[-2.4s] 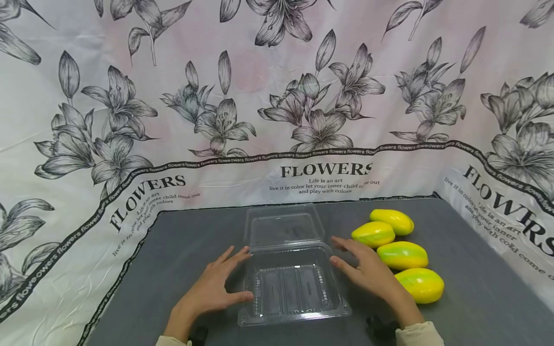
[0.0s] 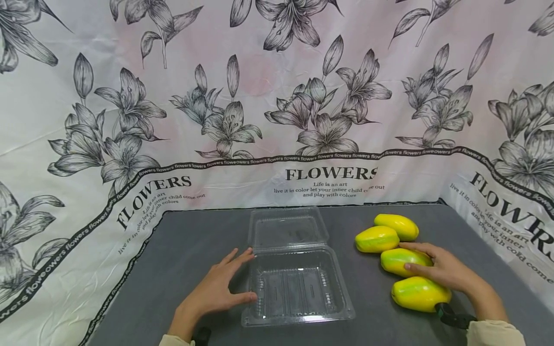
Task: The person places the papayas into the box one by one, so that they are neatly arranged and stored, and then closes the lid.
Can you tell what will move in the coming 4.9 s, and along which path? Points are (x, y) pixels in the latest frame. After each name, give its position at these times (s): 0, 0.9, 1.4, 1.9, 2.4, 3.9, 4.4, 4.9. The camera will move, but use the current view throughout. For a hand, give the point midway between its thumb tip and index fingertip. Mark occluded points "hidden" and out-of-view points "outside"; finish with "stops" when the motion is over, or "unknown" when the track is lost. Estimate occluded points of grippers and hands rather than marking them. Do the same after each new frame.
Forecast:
yellow-green papaya: (407, 262) (393, 247) (368, 239) (348, 234) (331, 231) (274, 255) (270, 264) (268, 268)
right hand: (403, 252) (392, 240) (368, 231) (350, 228) (335, 226) (277, 250) (273, 260) (271, 263)

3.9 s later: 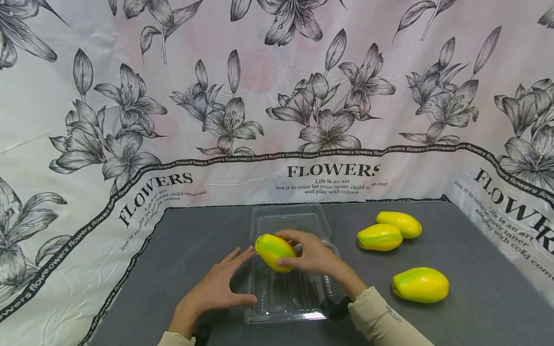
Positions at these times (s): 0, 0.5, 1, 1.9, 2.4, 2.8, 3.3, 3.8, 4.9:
yellow-green papaya: (276, 253) (272, 262) stops
right hand: (279, 248) (274, 257) (272, 261) (279, 258) (304, 249) (330, 247) (367, 252) (400, 260) (411, 273)

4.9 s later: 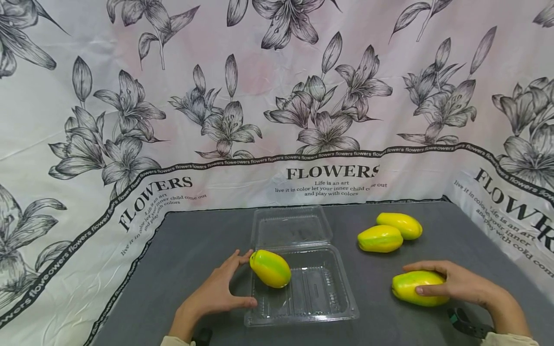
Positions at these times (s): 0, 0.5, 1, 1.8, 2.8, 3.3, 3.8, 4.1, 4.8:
yellow-green papaya: (421, 288) (408, 281) (383, 267) (332, 256) (282, 285) (274, 295) (275, 299) stops
right hand: (411, 275) (402, 268) (379, 255) (332, 247) (281, 279) (274, 289) (273, 292) stops

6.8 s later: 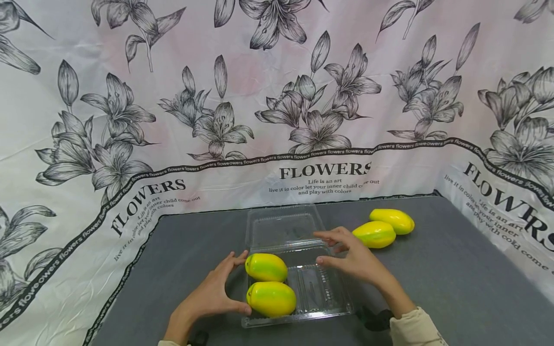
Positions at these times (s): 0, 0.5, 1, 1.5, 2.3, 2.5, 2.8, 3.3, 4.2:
yellow-green papaya: (374, 235) (374, 235) (374, 235) (374, 236) (372, 237) (372, 239) (371, 241) (370, 244) (353, 238)
right hand: (318, 246) (349, 234) (368, 228) (374, 229) (370, 233) (370, 234) (369, 236) (369, 238) (354, 232)

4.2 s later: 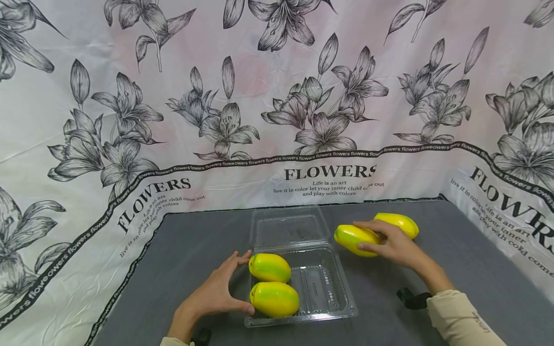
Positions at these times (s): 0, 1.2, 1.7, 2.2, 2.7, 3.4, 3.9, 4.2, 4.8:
yellow-green papaya: (357, 240) (314, 251) (310, 261) (308, 265) stops
right hand: (359, 234) (319, 246) (314, 256) (311, 260) (312, 261) (314, 261) (328, 250) (342, 247) (366, 241)

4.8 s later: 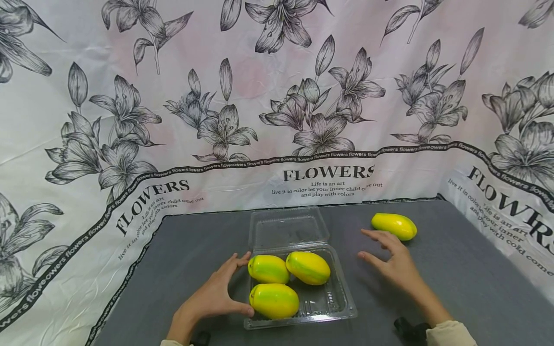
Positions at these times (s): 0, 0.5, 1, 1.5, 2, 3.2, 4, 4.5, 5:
right hand: (364, 241) (376, 236) (385, 228) (389, 225) (393, 222) (391, 215) (392, 220) (391, 221) (388, 222)

